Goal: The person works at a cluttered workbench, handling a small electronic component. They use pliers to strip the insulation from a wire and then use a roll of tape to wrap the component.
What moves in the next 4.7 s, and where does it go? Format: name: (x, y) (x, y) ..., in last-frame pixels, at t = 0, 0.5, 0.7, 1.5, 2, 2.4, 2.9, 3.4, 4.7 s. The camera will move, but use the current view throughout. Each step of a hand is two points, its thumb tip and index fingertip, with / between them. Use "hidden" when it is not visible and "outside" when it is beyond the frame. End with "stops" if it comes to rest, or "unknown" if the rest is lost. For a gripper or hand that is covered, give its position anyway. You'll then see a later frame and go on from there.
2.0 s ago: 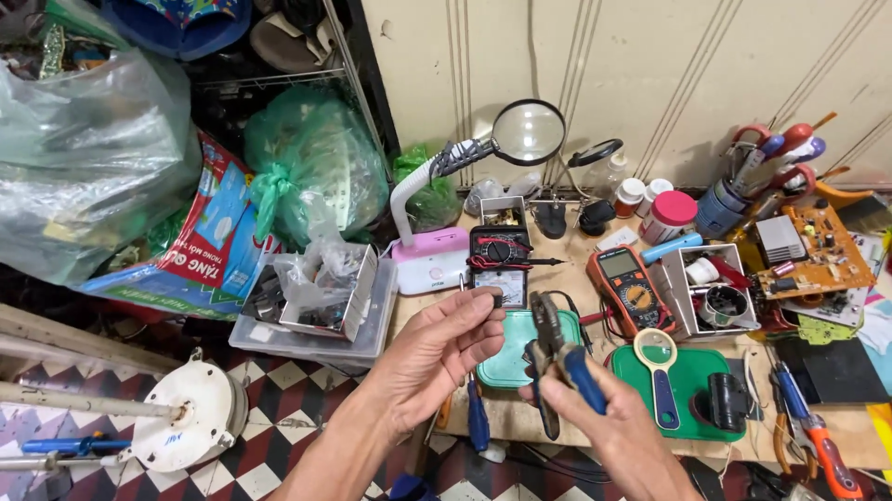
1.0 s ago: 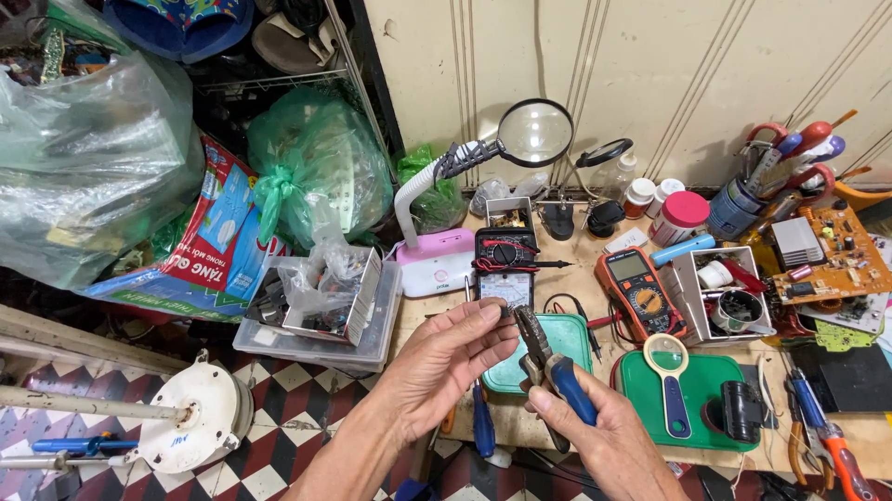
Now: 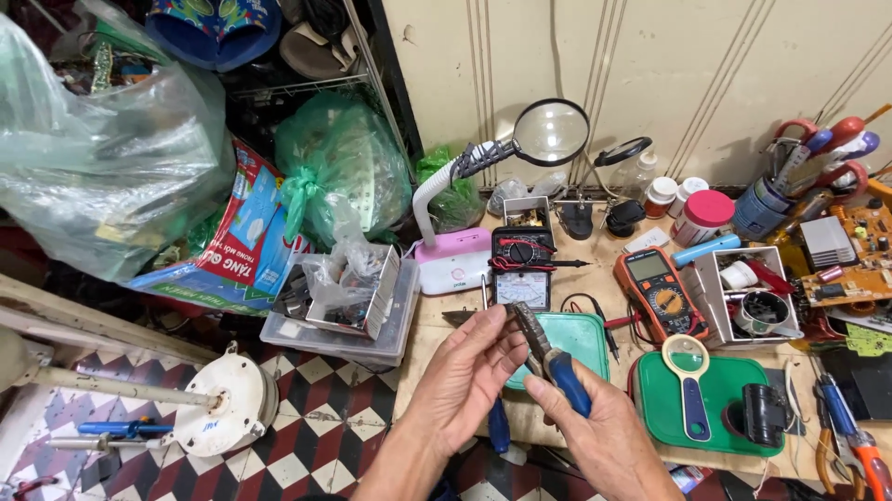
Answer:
blue-handled combination pliers: (549, 360) (555, 375) (551, 375) (550, 371) (553, 377) (557, 382) (541, 438) (573, 422) (572, 425)
tiny electronic component: (509, 308) (518, 316) (513, 313) (510, 311) (511, 318) (508, 324) (487, 332) (396, 374) (342, 376)
left hand: (499, 318)/(504, 311) (508, 321)/(509, 318) (507, 319)/(507, 317) (503, 314)/(508, 309) (504, 321)/(511, 313) (500, 327)/(505, 320) (478, 335)/(479, 331) (387, 380)/(387, 362) (337, 386)/(335, 363)
right hand: (531, 382)/(537, 396) (535, 392)/(536, 405) (530, 394)/(544, 419) (527, 397)/(548, 425) (532, 399)/(549, 421) (538, 409)/(546, 427) (537, 456)/(552, 470) (562, 411)/(595, 415) (448, 364)/(453, 341)

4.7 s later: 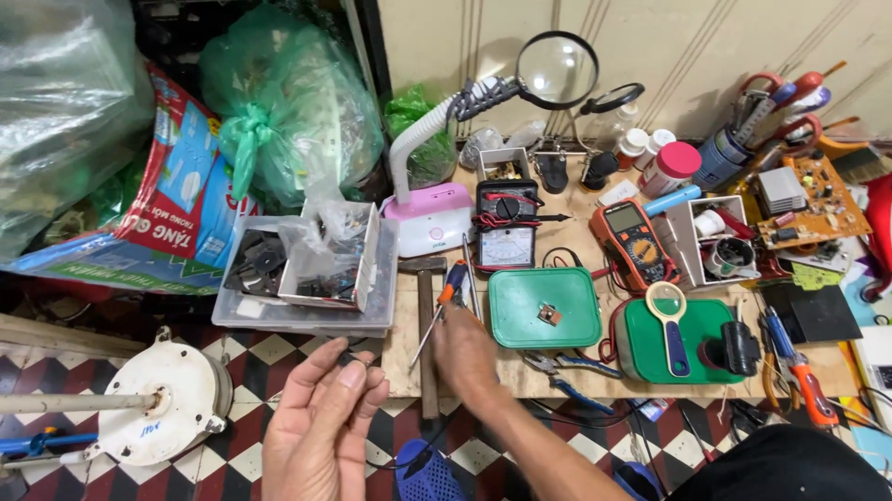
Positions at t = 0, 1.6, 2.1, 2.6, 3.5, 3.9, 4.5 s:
orange-handled needle-nose pliers: (774, 374) (774, 374) (772, 358) (770, 341) (827, 358) (640, 301) (626, 305)
tiny electronic component: (354, 359) hidden hidden hidden (629, 268) (577, 214) (580, 223)
orange-handled soldering tool: (810, 391) (793, 365) (734, 395) stops
right hand: (440, 328)/(442, 304) (765, 372)/(774, 369) (769, 351)/(776, 358) (770, 347)/(764, 353) (809, 307)/(782, 320) (627, 301)/(588, 297) (613, 304)/(586, 315)

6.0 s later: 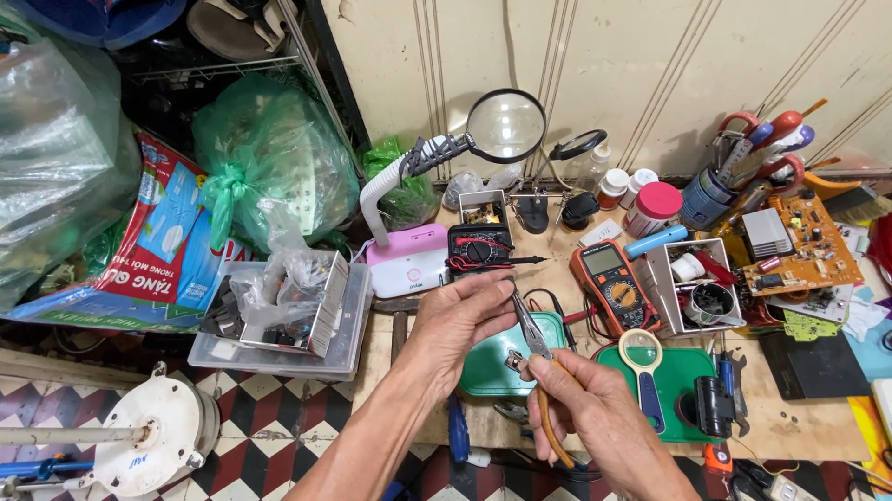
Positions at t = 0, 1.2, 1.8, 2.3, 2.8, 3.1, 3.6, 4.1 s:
orange-handled needle-nose pliers: (542, 365) (549, 358) (549, 356) (551, 355) (555, 355) (550, 356) (548, 358) (488, 405)
left hand: (512, 287)/(510, 279) (502, 285)/(503, 275) (502, 286)/(501, 279) (501, 287)/(502, 283) (509, 287)/(509, 291) (506, 285)/(507, 283) (507, 284)/(509, 279) (465, 239)/(474, 241)
right hand: (531, 360)/(527, 395) (539, 356)/(518, 377) (536, 360)/(526, 375) (537, 359)/(531, 375) (535, 359)/(543, 390) (530, 362)/(539, 392) (527, 363)/(539, 406) (490, 413)/(503, 426)

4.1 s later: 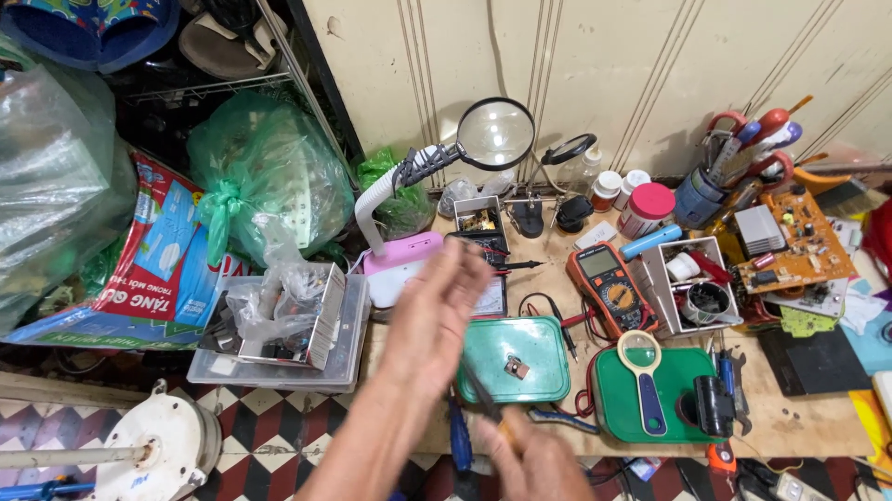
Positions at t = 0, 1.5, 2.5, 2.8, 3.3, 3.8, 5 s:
orange-handled needle-nose pliers: (491, 411) (534, 371) (537, 375) (530, 385) (530, 385) (527, 386) (523, 386)
left hand: (462, 246)/(472, 247) (491, 297)/(496, 298) (483, 294)/(487, 294) (489, 298)/(490, 302) (493, 303)/(494, 304) (492, 304)/(493, 308) (495, 307)/(493, 317)
right hand: (493, 419)/(506, 431) (527, 384)/(516, 369) (524, 380)/(532, 425) (518, 388)/(519, 425) (519, 388)/(508, 419) (512, 389)/(523, 440) (510, 386)/(508, 426)

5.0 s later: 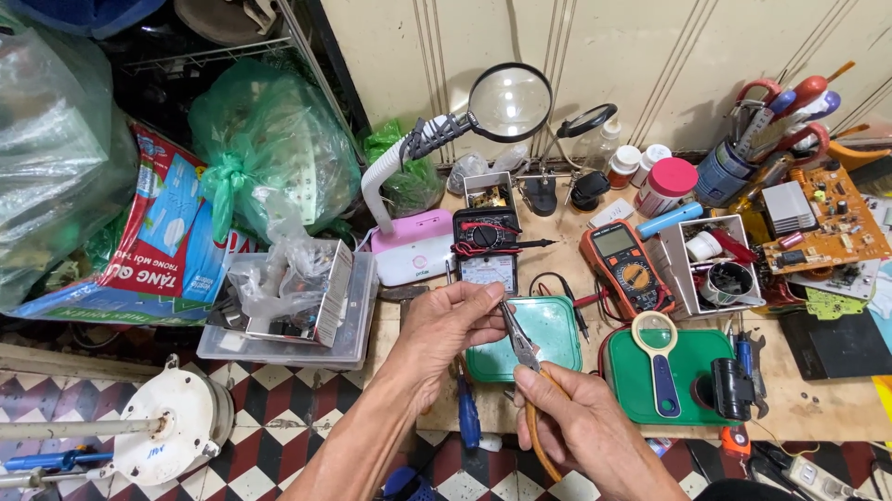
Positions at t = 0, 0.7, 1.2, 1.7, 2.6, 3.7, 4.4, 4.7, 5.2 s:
orange-handled needle-nose pliers: (532, 369) (516, 384) (543, 336) (545, 357) (545, 357) hidden hidden hidden hidden
handheld magnifier with cream rim and blue handle: (658, 356) (658, 356) (658, 356) (654, 361) (600, 336) (512, 370) stops
left hand: (503, 288)/(501, 299) (487, 282)/(489, 282) (479, 316)/(484, 295) (463, 336)/(467, 308) (492, 342)/(496, 307) (506, 336)/(506, 305) stops
right hand: (518, 369)/(516, 409) (510, 386)/(514, 414) (531, 351)/(561, 339) (629, 352)/(641, 341) (596, 336)/(593, 334) (511, 368)/(495, 358) stops

